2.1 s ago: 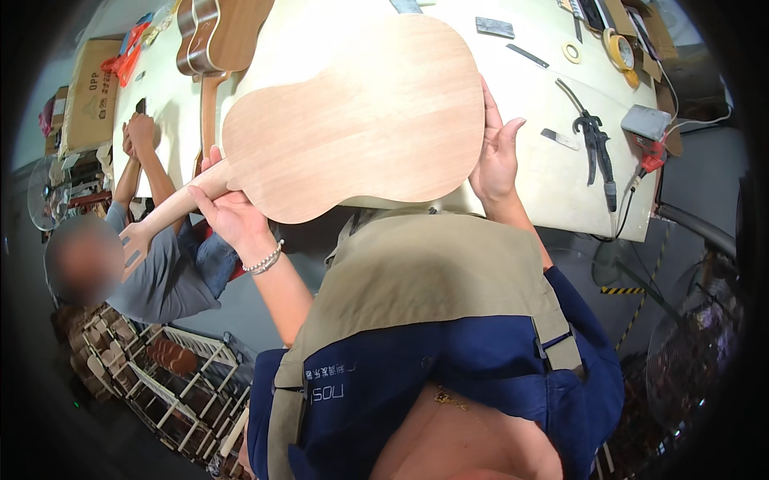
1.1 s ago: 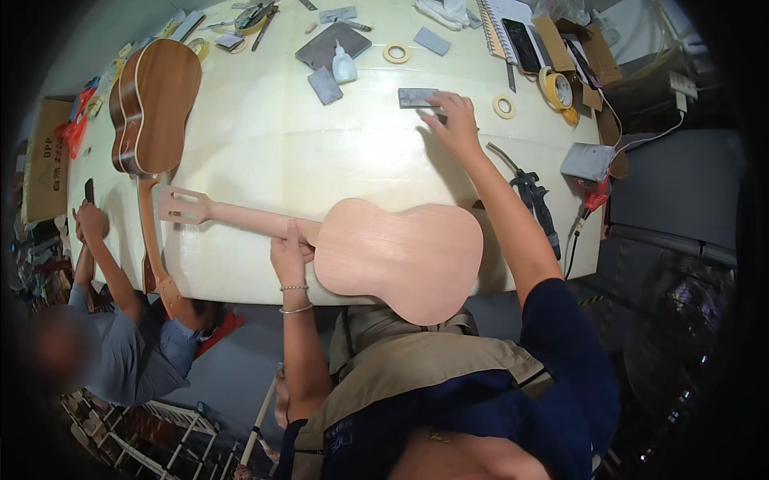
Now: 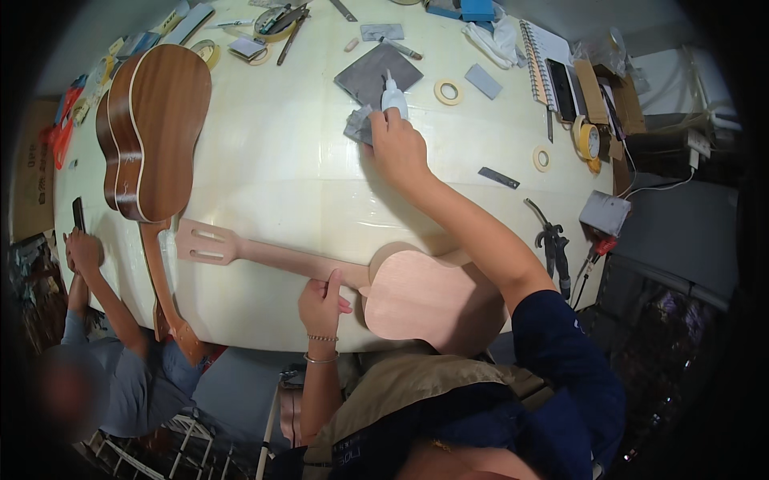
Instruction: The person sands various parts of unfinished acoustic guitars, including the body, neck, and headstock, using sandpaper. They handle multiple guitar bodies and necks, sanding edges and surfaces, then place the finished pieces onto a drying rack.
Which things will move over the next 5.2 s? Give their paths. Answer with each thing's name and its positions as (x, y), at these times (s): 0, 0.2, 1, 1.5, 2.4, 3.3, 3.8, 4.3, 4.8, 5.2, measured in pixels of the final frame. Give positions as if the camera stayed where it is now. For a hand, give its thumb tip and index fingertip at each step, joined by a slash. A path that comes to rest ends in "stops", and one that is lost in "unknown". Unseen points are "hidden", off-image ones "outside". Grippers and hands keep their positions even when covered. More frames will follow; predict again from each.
sandpaper sheet, yellow back and grey face: hidden hidden hidden hidden (428, 237) (466, 210) (491, 198) (527, 142) (530, 146) (500, 192)
yellow-backed sandpaper sheet: hidden hidden hidden hidden (436, 254) (481, 218) (495, 205) (489, 193) (488, 55) hidden
worn folded grey sandpaper: (365, 131) (368, 149) (472, 73) stops
worn grey sandpaper piece: (358, 120) (364, 132) (470, 68) stops
left hand: (337, 271)/(338, 283) (335, 273)/(337, 283) (344, 283)/(340, 293) (356, 289)/(348, 297) (410, 263)/(413, 236) (459, 239)/(438, 224) (475, 221)/(466, 217) (464, 201)/(453, 189) (520, 123)/(503, 121) (491, 190)/(484, 178)
right hand: (370, 146)/(378, 120) (375, 162)/(380, 135) (365, 2)/(373, 1) outside (484, 241)/(469, 219) (497, 210)/(506, 189) (501, 188)/(510, 153) (549, 138)/(556, 134) (551, 133)/(553, 123) (525, 213)/(525, 203)

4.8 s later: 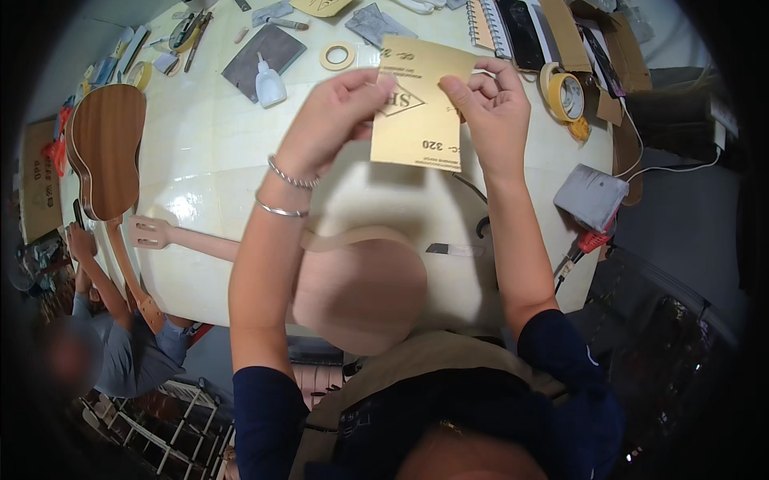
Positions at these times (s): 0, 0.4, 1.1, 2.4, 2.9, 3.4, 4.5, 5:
sandpaper sheet, yellow back and grey face: (421, 102) (346, 173) (284, 292) (293, 308) (294, 310) (298, 307) (326, 333) (335, 344)
left hand: (381, 74)/(387, 76) (319, 172)/(329, 156) (279, 317)/(282, 291) (284, 316)/(292, 305) (278, 318)/(284, 301) (282, 313)/(289, 304) (323, 333)/(308, 327) (341, 340)/(319, 328)
right hand: (450, 79)/(461, 64) (400, 197)/(385, 184) (306, 295)/(310, 275) (297, 299)/(294, 268) (297, 308)/(298, 292) (307, 303)/(310, 290) (325, 331)/(328, 330) (326, 345)/(324, 337)

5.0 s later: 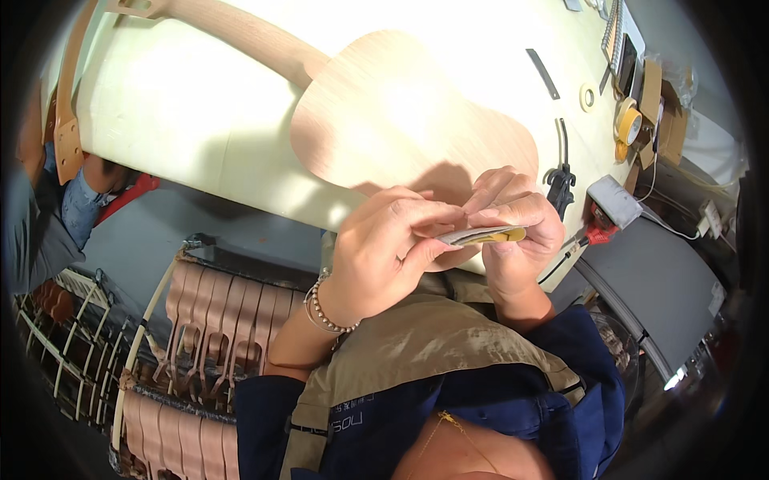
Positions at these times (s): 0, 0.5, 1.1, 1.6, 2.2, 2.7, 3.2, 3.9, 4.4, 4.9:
unfinished pale wooden guitar: (394, 130) (402, 137) (404, 151) (398, 153) (399, 154) (402, 153) (403, 148) stops
sandpaper sheet, yellow back and grey face: (481, 235) (584, 136) (589, 164) (521, 150) (518, 148) (506, 132) (505, 128) (521, 164) (512, 156) (510, 154)
left hand: (449, 235)/(450, 204) (415, 188)/(420, 123) (416, 153)/(439, 94) (392, 60)/(366, 17) (391, 53)/(359, 25) (399, 49)/(365, 23) stops
right hand: (487, 230)/(481, 217) (601, 119)/(595, 100) (609, 155)/(594, 138) (497, 162)/(511, 134) (502, 163)/(510, 139) (490, 147)/(497, 121) (489, 143)/(493, 113) (512, 173)/(518, 150) (513, 159)/(506, 140) (508, 161)/(510, 144)

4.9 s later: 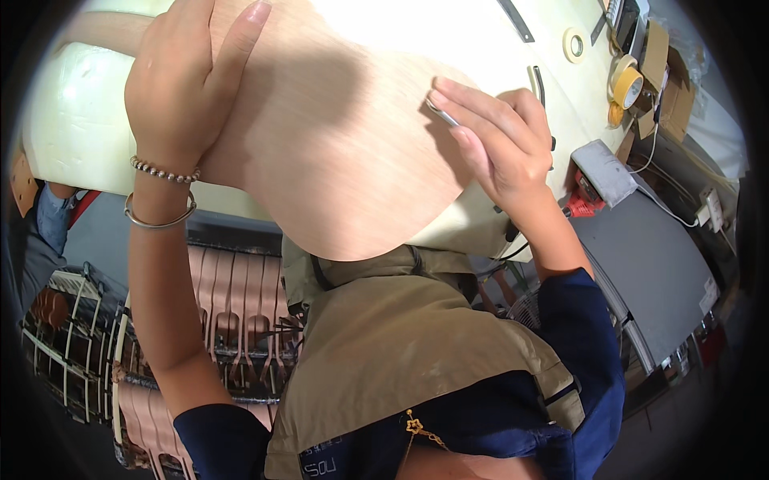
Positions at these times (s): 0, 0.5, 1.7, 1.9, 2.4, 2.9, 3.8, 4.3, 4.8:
unfinished pale wooden guitar: (318, 114) (315, 114) (291, 75) (299, 110) (248, 156) (207, 132) (223, 143) (159, 106) (213, 152)
sandpaper sheet, yellow back and grey face: (446, 115) (437, 107) outside stops
left hand: (258, 5)/outside (258, 3)/outside outside/(98, 40) (154, 1)/(102, 37) (55, 159)/(62, 115) (42, 166)/(55, 124) (32, 187)/(47, 133) unknown
right hand: (448, 123)/(446, 100) (435, 120)/(437, 91) (470, 189)/(473, 152) (405, 208)/(427, 171) (509, 271)/(488, 163) (556, 314)/(514, 129) (567, 288)/(538, 135) (422, 213)/(458, 139) (438, 201)/(446, 135)

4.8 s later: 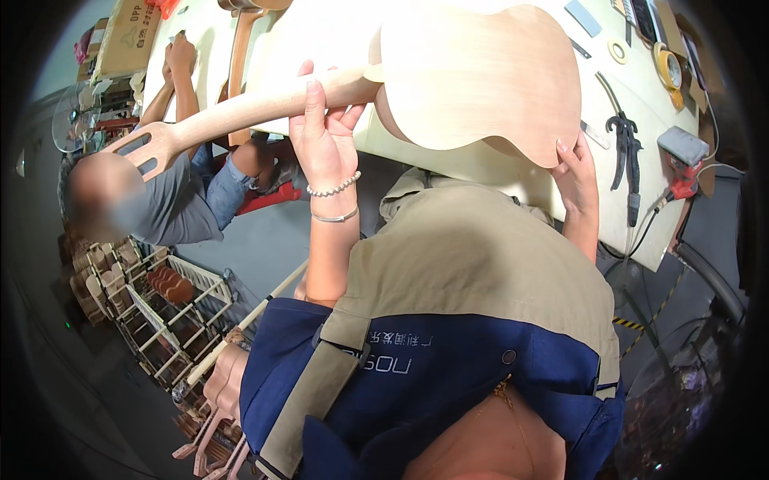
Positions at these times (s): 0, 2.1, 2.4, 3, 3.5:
unfinished pale wooden guitar: (457, 82) (525, 113) (541, 104) (531, 116) (467, 112)
left hand: (309, 86)/(309, 63) (311, 51)/(366, 0) (296, 47)/outside (291, 48)/(368, 10) (240, 72)/(269, 37)
right hand: (559, 140)/(558, 116) (618, 147)/(595, 121) (628, 140)/(603, 110) (600, 126)/(566, 107) (551, 128)/(514, 129)

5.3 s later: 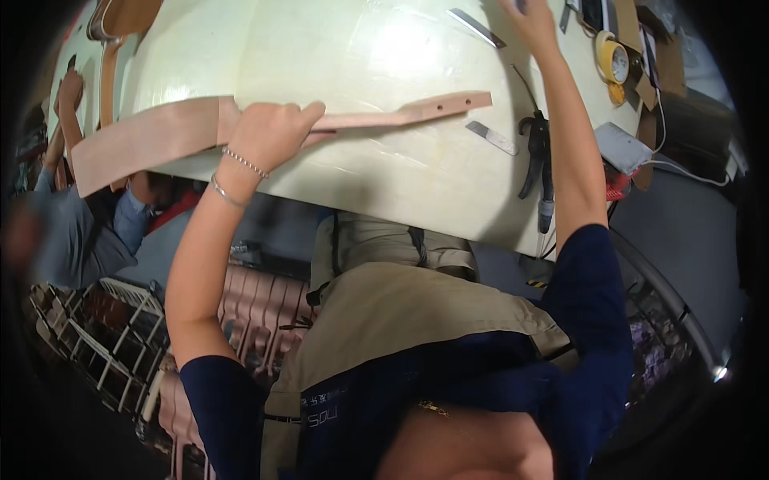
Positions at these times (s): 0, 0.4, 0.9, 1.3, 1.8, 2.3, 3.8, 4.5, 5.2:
unfinished pale wooden guitar: (168, 134) (173, 132) (191, 133) (201, 136) (190, 145) (188, 149) (183, 126) (194, 125) (204, 130)
sandpaper sheet, yellow back and grey face: (520, 6) (475, 123) (454, 99) (445, 111) (455, 101) (455, 102) (458, 87) (456, 137) (422, 107)
left hand: (327, 139)/(305, 124) (329, 120)/(299, 108) (324, 128)/(298, 116) (335, 129)/(304, 120) (332, 129)/(306, 117) (337, 125)/(310, 115) (338, 113)/(310, 113) (323, 122)/(285, 134) (318, 127)/(281, 139)
right hand: (498, 3)/outside (457, 135)/(463, 112) (443, 104)/(450, 87) (438, 115)/(440, 96) (438, 116)/(440, 96) (435, 115)/(445, 93) (436, 97)/(445, 78) (447, 136)/(460, 116) (409, 132)/(414, 112)

